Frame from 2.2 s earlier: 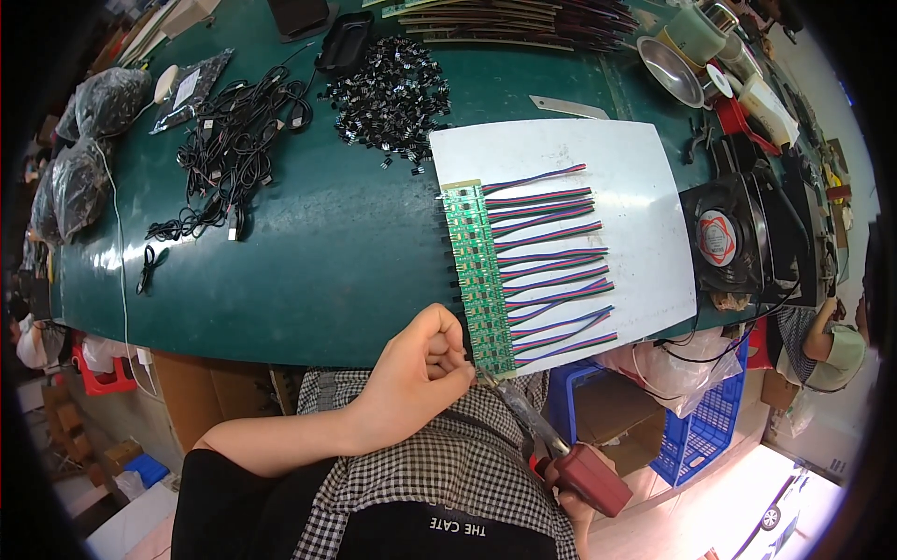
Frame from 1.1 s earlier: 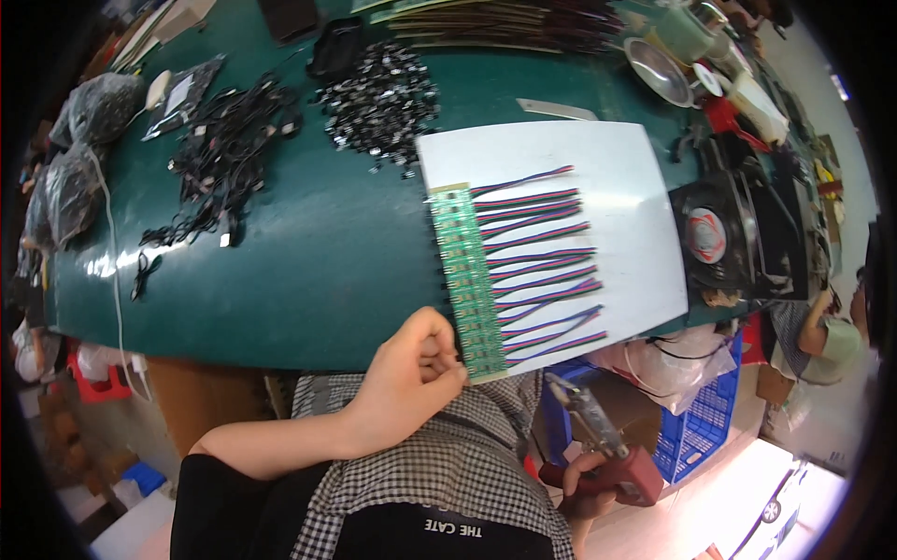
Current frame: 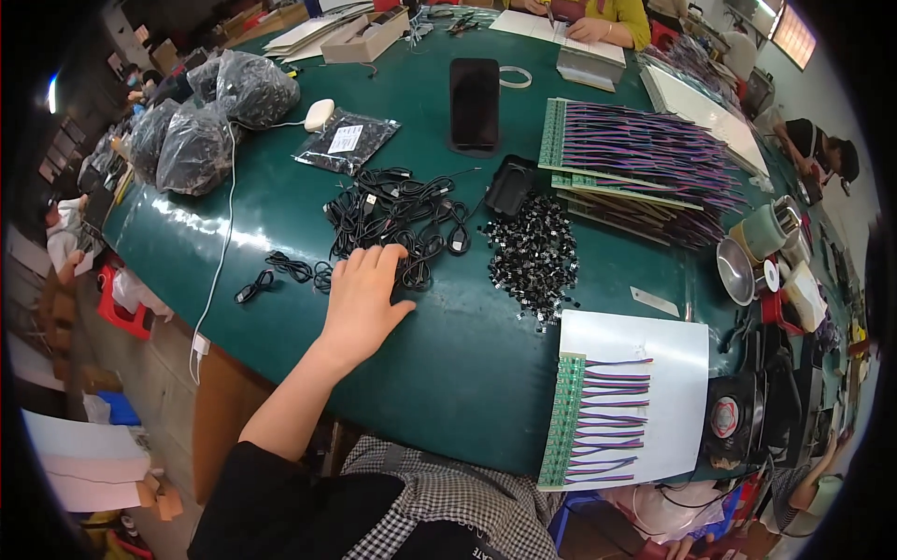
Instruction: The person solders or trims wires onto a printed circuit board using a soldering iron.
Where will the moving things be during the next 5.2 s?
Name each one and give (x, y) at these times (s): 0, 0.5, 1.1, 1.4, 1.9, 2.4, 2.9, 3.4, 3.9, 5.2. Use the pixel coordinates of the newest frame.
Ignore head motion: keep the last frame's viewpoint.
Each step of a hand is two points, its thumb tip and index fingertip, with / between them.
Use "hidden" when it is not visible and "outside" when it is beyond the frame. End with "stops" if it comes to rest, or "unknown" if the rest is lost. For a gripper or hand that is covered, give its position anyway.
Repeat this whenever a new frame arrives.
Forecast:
red soldering gun: (690, 549) (725, 558) (735, 536) (727, 532) (647, 462) (664, 462) (638, 482) (613, 501) stops
bundled black USB cable: (409, 272) (484, 310) (476, 294) (488, 299) (538, 452) (529, 420) (536, 373) (537, 374) (538, 375) hidden
left hand: (405, 293)/(405, 263) (479, 306)/(482, 293) (515, 320)/(522, 310) (520, 307)/(522, 301) (580, 468)/(573, 469) (572, 423)/(573, 419) (567, 366)/(564, 360) stops
right hand: outside/(722, 539) outside/(729, 539) (715, 553)/(732, 525) (701, 550)/(714, 518) (579, 480)/(647, 440) (596, 478)/(644, 442) (600, 504)/(614, 474) (562, 521)/(587, 493) (556, 530)/(574, 504) (560, 525)/(578, 500)

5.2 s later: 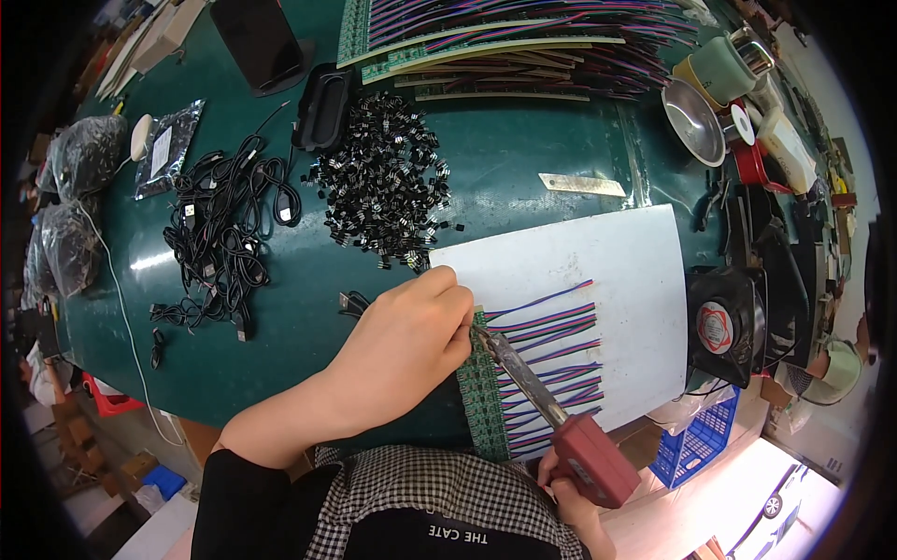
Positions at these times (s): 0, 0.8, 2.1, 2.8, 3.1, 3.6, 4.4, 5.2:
red soldering gun: (583, 445) (591, 444) (633, 446) (625, 439) (607, 430) (607, 430) (620, 439) (605, 431)
bundled black USB cable: hidden (360, 306) (394, 307) stops
bundled black USB cable: (285, 197) (285, 197) (426, 435) (483, 466) (480, 461) (484, 464) (481, 463) (472, 456)
right hand: (533, 478)/(546, 446) (553, 482)/(561, 438) (562, 480)/(585, 435) (552, 459)/(583, 428) (524, 462)/(558, 421) (524, 456)/(555, 422) (527, 459)/(621, 393) (520, 458)/(614, 387)

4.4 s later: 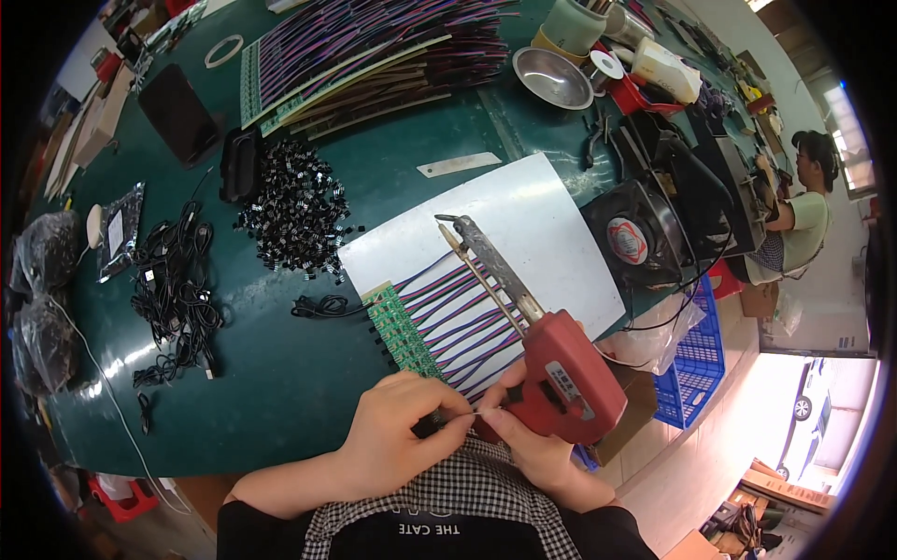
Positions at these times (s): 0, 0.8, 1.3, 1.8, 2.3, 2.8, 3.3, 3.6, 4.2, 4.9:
red soldering gun: (565, 367) (548, 365) (540, 363) (559, 368) (597, 368) (572, 369) (556, 403) (559, 408) (560, 408) (558, 400)
bundled black USB cable: (432, 421) (423, 418) (422, 422) (431, 426) (348, 384) (310, 351) stops
left hand: (464, 423)/(459, 414) (464, 416)/(459, 413) (456, 421)/(455, 413) (469, 421)/(466, 412) (380, 376)/(391, 369) (361, 339)/(372, 313) (370, 341)/(377, 311) stops
right hand: (481, 412)/(549, 325) (476, 414)/(540, 322) (475, 415)/(530, 325) (490, 413)/(560, 323) (535, 410)/(564, 352) (530, 414)/(531, 374) (522, 435)/(515, 413) (519, 443)/(517, 417) (514, 453)/(519, 401) (514, 438)/(517, 399)

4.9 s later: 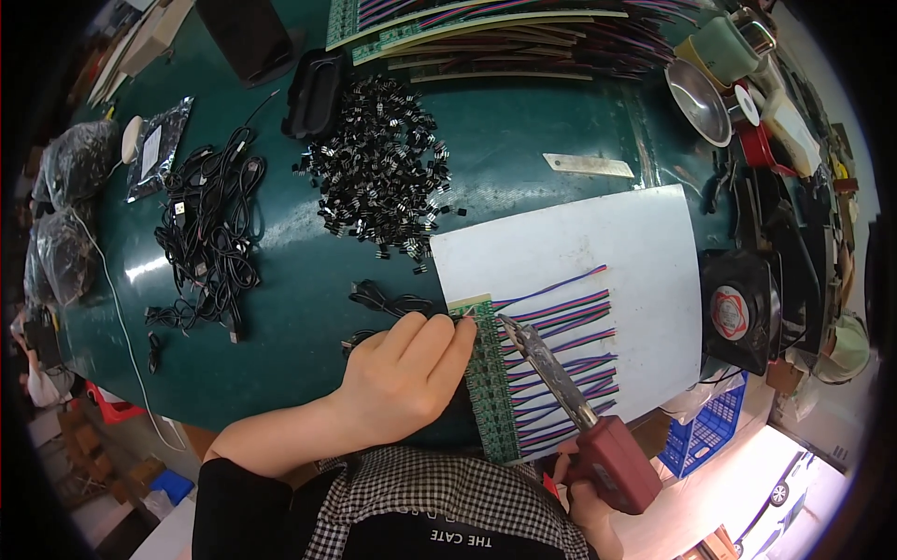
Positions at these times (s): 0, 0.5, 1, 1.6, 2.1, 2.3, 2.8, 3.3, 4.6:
red soldering gun: (610, 452) (610, 453) (608, 452) (590, 450) (610, 449) (615, 446) (634, 428) (639, 431) (612, 456)
bundled black USB cable: (364, 340) (369, 336) (352, 331) (353, 337) (359, 335) (366, 337) (413, 330) (413, 330) hidden
bundled black USB cable: (237, 144) (237, 144) (237, 144) (237, 144) (237, 144) (237, 144) (229, 142) (220, 133) (414, 341)
left hand: (443, 351)/(460, 318) (444, 345)/(463, 320) (456, 337)/(457, 328) (461, 340)/(465, 330) (465, 337)/(460, 331) (466, 344)/(465, 333) (253, 139)/(236, 128) (227, 74)/(231, 77) (447, 343)/(453, 342)
right hand: (555, 479)/(569, 437) (553, 482)/(573, 436) (573, 484)/(569, 440) (540, 477)/(550, 451) (564, 481)/(577, 433) (584, 481)/(589, 433) (596, 480)/(592, 437) (605, 461)/(593, 430) (573, 495)/(577, 438)

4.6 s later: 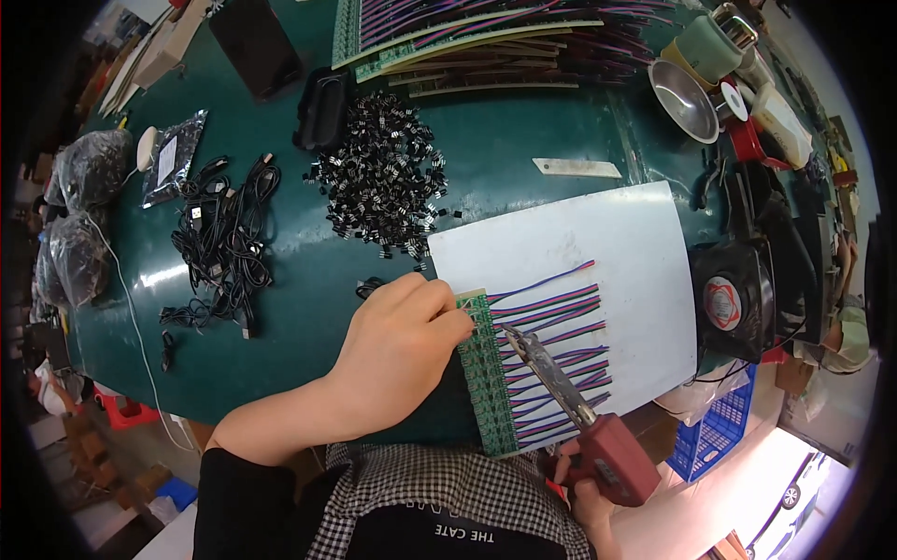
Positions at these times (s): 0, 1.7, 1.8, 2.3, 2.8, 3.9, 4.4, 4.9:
red soldering gun: (610, 448) (587, 454) (587, 454) (598, 454) (609, 450) stops
bundled black USB cable: (413, 333) hidden hidden hidden hidden (440, 335) (440, 345) (448, 347)
left hand: (444, 336)/(449, 334) (449, 339)/(458, 334) (450, 339)/(457, 334) (447, 340)/(456, 334) (445, 340)/(452, 334) (473, 352)/(472, 340) (465, 347)/(466, 339) (464, 354)/(461, 344)
right hand: (571, 487)/(575, 432) (536, 484)/(565, 434) (536, 485)/(565, 434) (544, 484)/(568, 436) (562, 476)/(578, 428) (576, 481)/(587, 424) (583, 490)/(587, 428) (580, 492)/(581, 437)

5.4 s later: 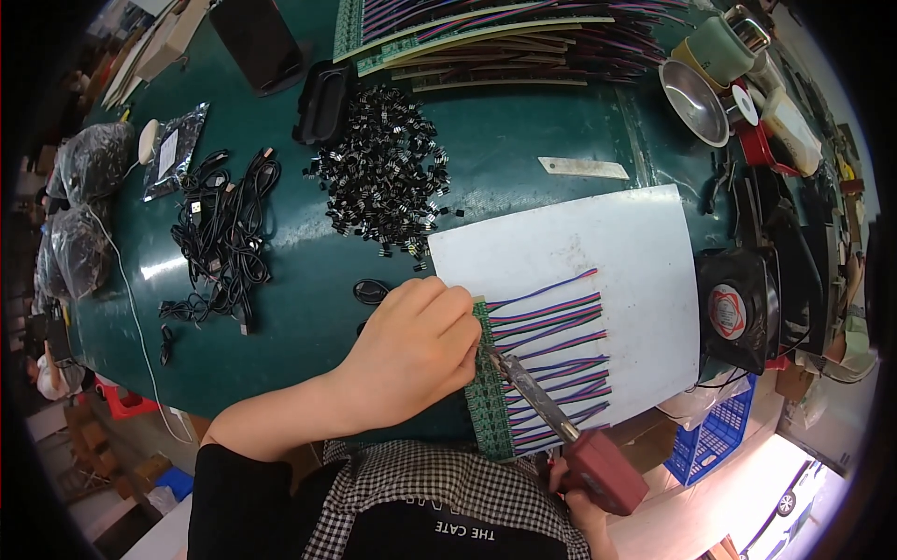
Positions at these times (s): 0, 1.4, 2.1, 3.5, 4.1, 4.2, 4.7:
red soldering gun: (594, 461) (643, 438) (640, 447) (626, 452) (622, 433) (621, 431) (615, 456)
bundled black USB cable: (421, 343) (388, 334) stops
bundled black USB cable: (261, 179) (241, 179) (276, 245) (502, 480) (495, 473) (493, 472) (432, 381)
left hand: (460, 350)/(460, 341) (328, 209)/(313, 188) (283, 297)/(291, 272) (521, 478)/(524, 469) (518, 467)/(520, 462) (516, 466)/(516, 459) (456, 367)/(450, 358)
right hand: (553, 498)/(559, 453) (569, 450)/(563, 408) (603, 480)/(603, 438) (529, 468)/(590, 420) (532, 461)/(633, 394) (531, 459)/(632, 393) (557, 488)/(576, 443)

